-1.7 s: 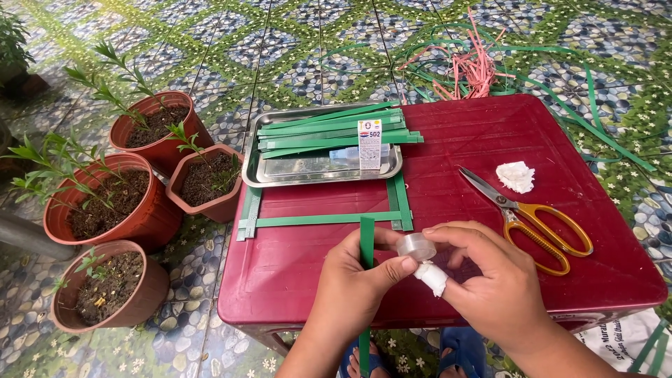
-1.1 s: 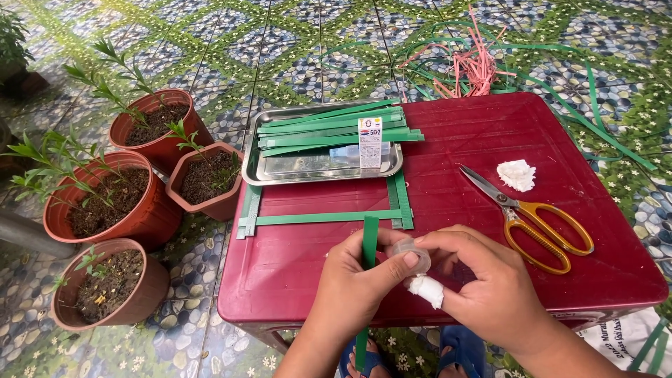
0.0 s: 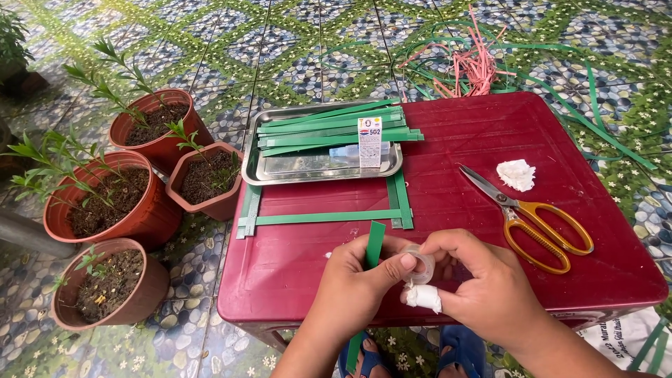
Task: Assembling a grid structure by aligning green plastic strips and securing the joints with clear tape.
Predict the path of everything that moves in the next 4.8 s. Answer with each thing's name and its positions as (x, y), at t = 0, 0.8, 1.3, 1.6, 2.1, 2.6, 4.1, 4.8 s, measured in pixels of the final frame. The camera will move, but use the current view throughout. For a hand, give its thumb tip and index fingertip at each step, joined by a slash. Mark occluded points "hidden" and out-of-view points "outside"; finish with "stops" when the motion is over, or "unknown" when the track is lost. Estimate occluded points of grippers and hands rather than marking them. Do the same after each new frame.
right hand: (410, 294)/(425, 256) (408, 306)/(427, 272) (404, 303)/(427, 268) (408, 305)/(427, 269) (405, 304)/(424, 267) (409, 299)/(430, 279) (406, 302)/(423, 264) (402, 283)/(415, 243)

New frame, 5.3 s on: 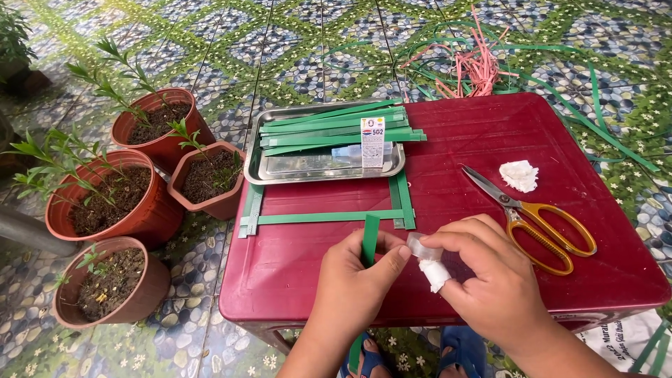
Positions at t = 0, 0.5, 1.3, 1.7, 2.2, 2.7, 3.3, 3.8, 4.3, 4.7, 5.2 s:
green plastic strip: (370, 242) (383, 244) (391, 245) (380, 241) (389, 236) (384, 239) (384, 240) (386, 240) (381, 240) (384, 233) (409, 277)
left hand: (405, 249)/(399, 255) (402, 253)/(395, 268) (405, 252)/(399, 271) (396, 246)/(395, 263) (386, 237)/(393, 251) (403, 242)/(404, 257) (407, 243)/(407, 254) (401, 243)/(392, 270) (402, 242)/(398, 261) (380, 235)/(405, 239) (410, 249)/(412, 240)
right hand: (434, 261)/(425, 241) (444, 260)/(418, 247) (446, 256)/(423, 242) (442, 254)/(424, 237) (447, 246)/(434, 229) (441, 247)/(428, 234) (457, 252)/(428, 233) (450, 249)/(425, 234) (452, 248)/(426, 232) (452, 244)/(431, 230) (451, 244)/(432, 230)

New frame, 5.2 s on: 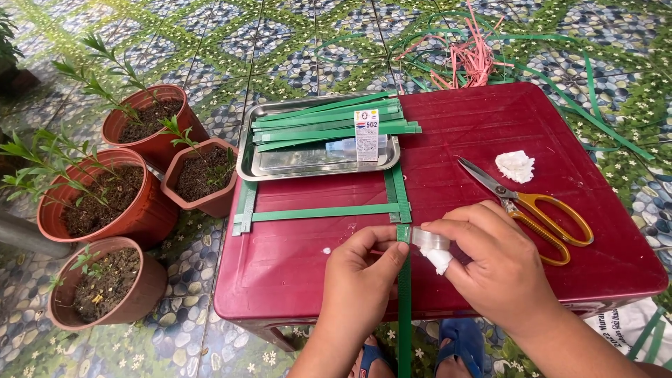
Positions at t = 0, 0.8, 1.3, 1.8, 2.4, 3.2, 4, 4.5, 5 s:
green plastic strip: (404, 273) (406, 276) (405, 278) (403, 279) (400, 280) (398, 282) (399, 284) (396, 272) (406, 237)
left hand: (405, 245)/(407, 236) (408, 244)/(410, 234) (405, 241)/(408, 235) (403, 241)/(407, 237) (399, 240)/(405, 240) (399, 240)/(405, 241) (401, 238)/(402, 253) (391, 238)/(396, 255) (396, 237)/(409, 232)
right hand: (446, 238)/(427, 224) (448, 239)/(428, 225) (437, 239)/(424, 228) (442, 239)/(423, 229) (442, 241)/(421, 230) (442, 243)/(422, 230) (446, 246)/(418, 231) (441, 246)/(416, 234) (442, 245)/(420, 230)

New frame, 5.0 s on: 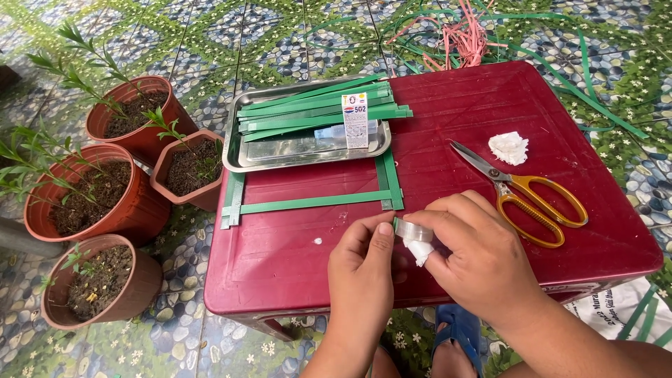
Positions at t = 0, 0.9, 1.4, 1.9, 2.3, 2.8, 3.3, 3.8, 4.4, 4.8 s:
green plastic strip: (396, 225) (393, 222) (392, 225) (393, 226) (393, 225) (393, 225) (394, 225) (393, 225) (374, 359) (394, 226)
left hand: (386, 225)/(399, 220) (389, 230)/(402, 224) (386, 229)/(395, 222) (388, 229)/(396, 221) (387, 229)/(395, 222) (388, 229)/(397, 223) (389, 228)/(397, 221) (389, 229)/(397, 221) (379, 218)/(385, 244) (400, 234)/(396, 220)
right hand: (432, 231)/(409, 217) (436, 231)/(422, 221) (438, 231)/(426, 220) (441, 230)/(427, 219) (442, 229)/(428, 219) (442, 226)/(430, 218) (444, 228)/(430, 218) (445, 227)/(431, 218) (434, 238)/(417, 230) (437, 234)/(427, 222)

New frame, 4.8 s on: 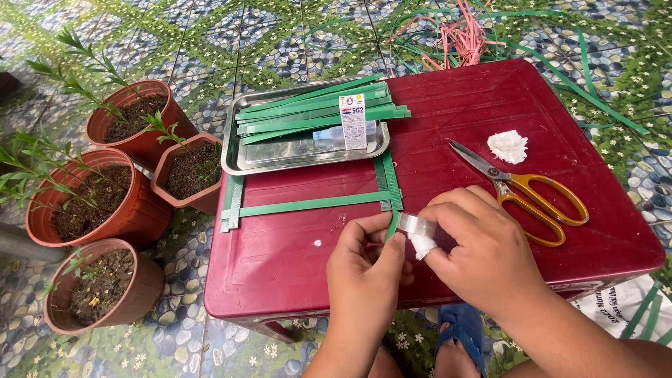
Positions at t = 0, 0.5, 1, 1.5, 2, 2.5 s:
left hand: (399, 235)/(394, 221) (390, 232)/(402, 226) (389, 231)/(401, 224) (386, 230)/(394, 223) stops

